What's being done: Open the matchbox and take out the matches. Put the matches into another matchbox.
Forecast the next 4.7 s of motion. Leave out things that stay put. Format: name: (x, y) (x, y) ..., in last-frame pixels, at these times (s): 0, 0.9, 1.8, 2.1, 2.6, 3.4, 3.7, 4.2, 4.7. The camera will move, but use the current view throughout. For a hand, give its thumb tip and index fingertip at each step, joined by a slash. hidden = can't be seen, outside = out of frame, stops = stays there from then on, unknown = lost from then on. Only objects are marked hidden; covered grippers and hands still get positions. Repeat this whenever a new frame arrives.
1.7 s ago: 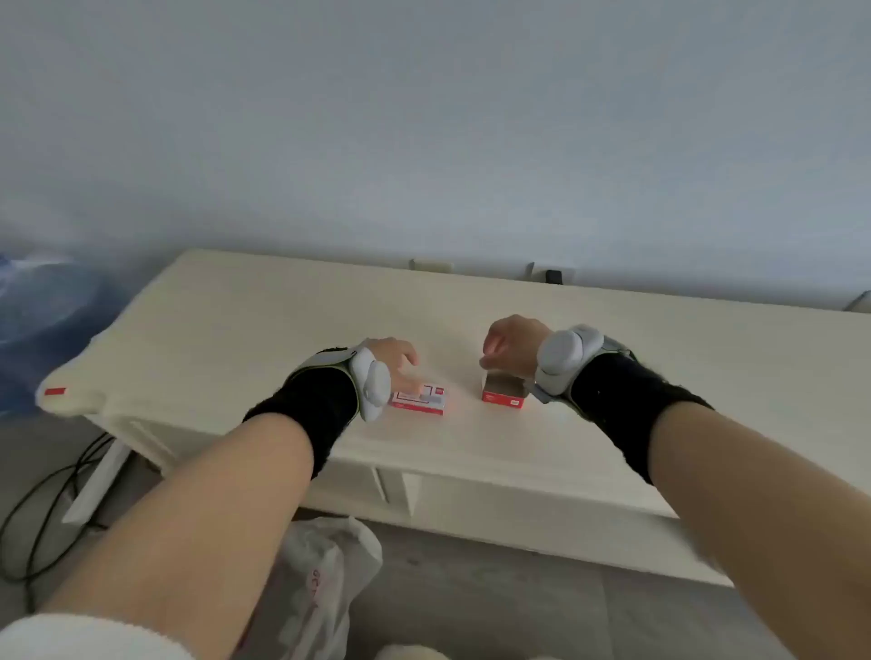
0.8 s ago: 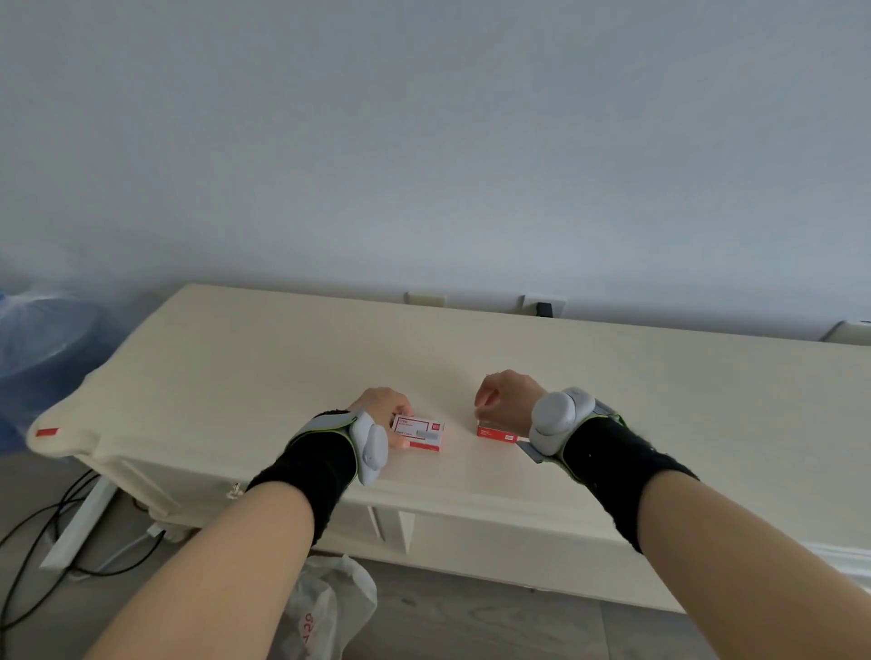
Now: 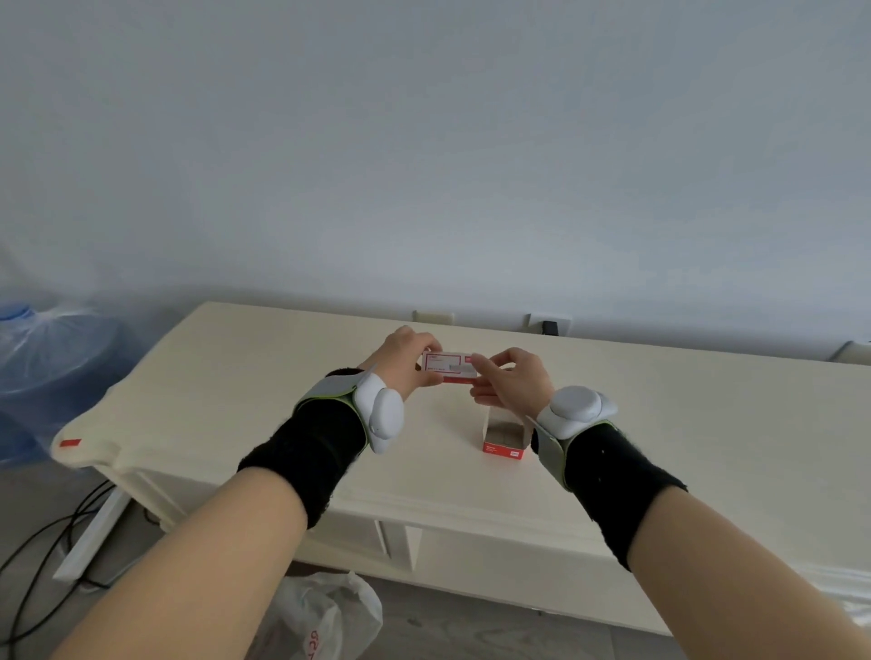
red and white matchbox sleeve: (453, 366) (480, 382) (596, 430) (588, 454) (570, 455) stops
white matchbox inner tray: hidden (450, 382) (479, 393) (474, 397) (488, 399) (497, 403) (500, 406) stops
bunch of matches: hidden hidden (482, 394) (475, 398) (489, 400) (497, 403) (500, 405) stops
left hand: (439, 376)/(437, 352) (451, 406)/(456, 368) (456, 415)/(461, 385) (450, 420)/(455, 388) (462, 417)/(470, 389) (473, 411)/(484, 384) (472, 411)/(486, 386) (469, 402)/(491, 388) (465, 396)/(493, 389)
right hand: (471, 354)/(484, 368) (494, 374)/(501, 387) (619, 414)/(635, 421) (610, 448)/(619, 454) (508, 382)/(522, 386) (529, 401)/(512, 400) (530, 404)/(515, 402) (527, 417)/(516, 413) (524, 417)/(512, 419)

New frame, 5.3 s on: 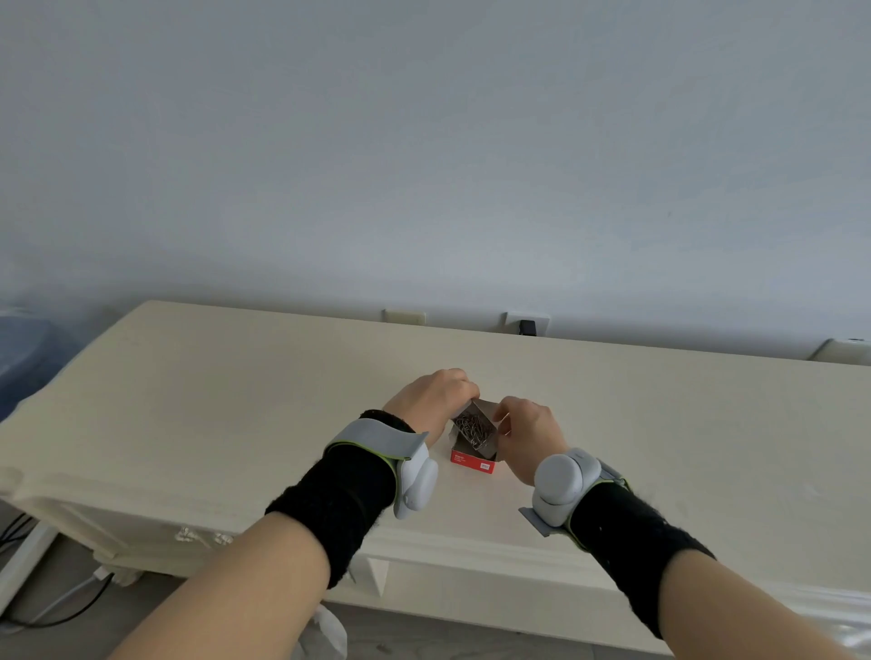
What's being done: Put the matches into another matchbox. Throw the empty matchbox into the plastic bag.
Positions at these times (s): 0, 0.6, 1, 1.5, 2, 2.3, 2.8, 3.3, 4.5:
red and white matchbox sleeve: (550, 476) (550, 476) (550, 476) (550, 476) (550, 476) (550, 476) (550, 476) (550, 476) (568, 461)
white matchbox inner tray: (475, 425) (482, 416) (486, 412) (486, 411) (489, 408) (483, 397) (408, 391) (385, 445) (392, 443)
left hand: (434, 396)/(465, 397) (440, 401)/(466, 395) (441, 397)/(468, 394) (443, 394)/(469, 393) (438, 392)/(468, 390) (460, 410)/(467, 377) (397, 412)/(389, 405) (369, 466)/(362, 453) (378, 463)/(373, 434)
right hand: (506, 429)/(496, 422) (515, 424)/(506, 419) (516, 419)/(509, 414) (526, 419)/(514, 413) (531, 412)/(517, 405) (524, 395)/(514, 383) (516, 388)/(508, 378) (516, 416)/(531, 419) (554, 476)/(565, 443)

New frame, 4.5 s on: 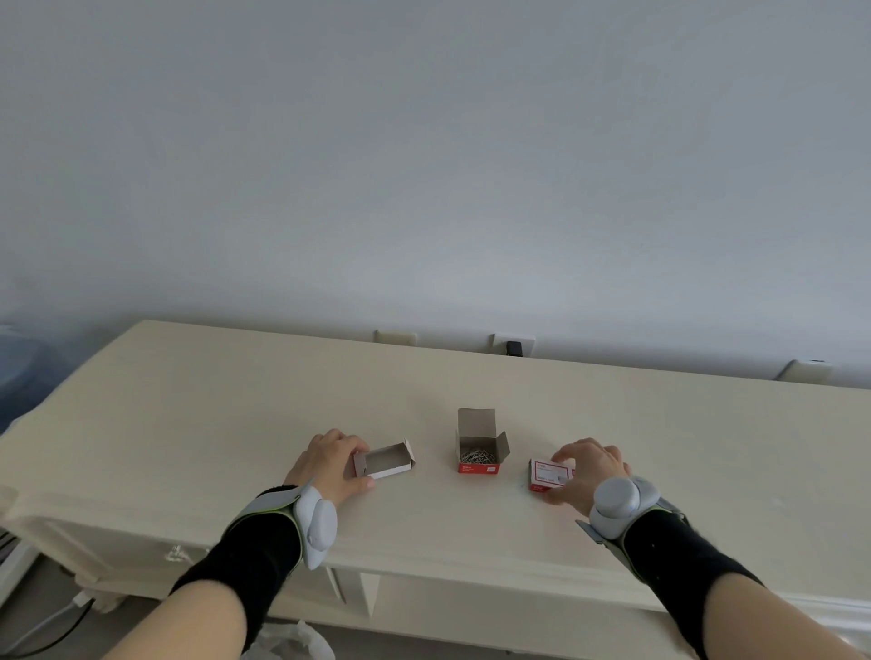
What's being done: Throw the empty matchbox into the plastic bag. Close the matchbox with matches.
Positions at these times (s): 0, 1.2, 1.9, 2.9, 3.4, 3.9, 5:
red and white matchbox sleeve: (551, 475) (352, 404) (104, 611) outside outside outside hidden
white matchbox inner tray: (384, 460) (332, 413) (109, 626) outside outside outside hidden
left hand: (371, 480)/(367, 451) (328, 402)/(333, 401) (36, 651)/(63, 614) outside outside (84, 647)/(106, 630) (424, 450)/(430, 451)
right hand: (540, 490)/(549, 459) (334, 434)/(342, 384) (122, 621)/(153, 593) outside outside (182, 604)/(194, 598) (538, 456)/(529, 439)

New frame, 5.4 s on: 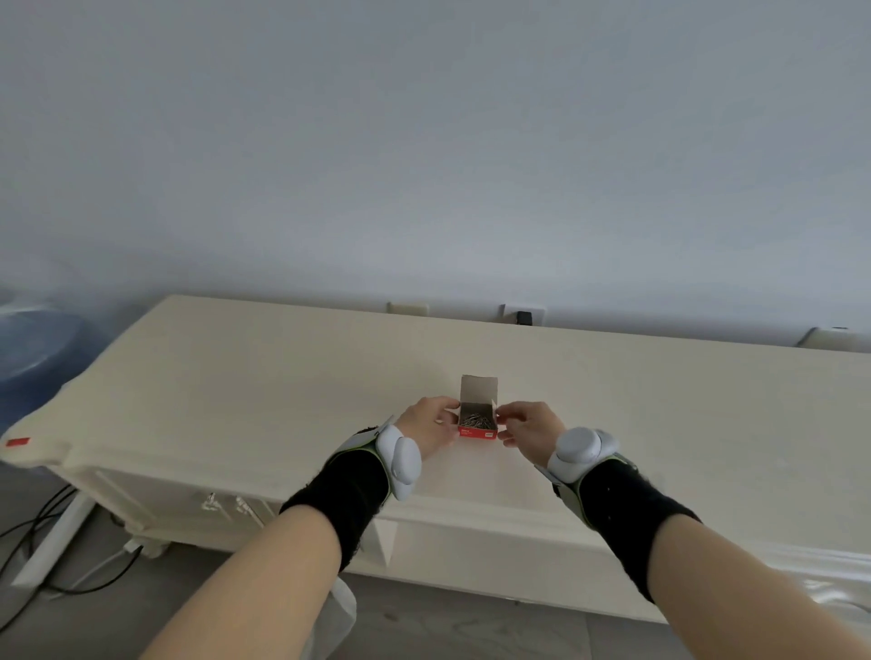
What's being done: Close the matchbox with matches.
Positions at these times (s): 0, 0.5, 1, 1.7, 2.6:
bunch of matches: (475, 420) (446, 455) hidden hidden hidden
red flip-lid matchbox: (478, 420) (452, 454) (450, 456) stops
left hand: (448, 435)/(461, 416) (445, 438)/(437, 437) (436, 452)/(440, 439) (445, 454)/(441, 449) (437, 460)/(439, 454)
right hand: (520, 424)/(496, 417) (466, 450)/(474, 441) (457, 455)/(460, 439) (456, 454)/(455, 446) (463, 455)/(458, 453)

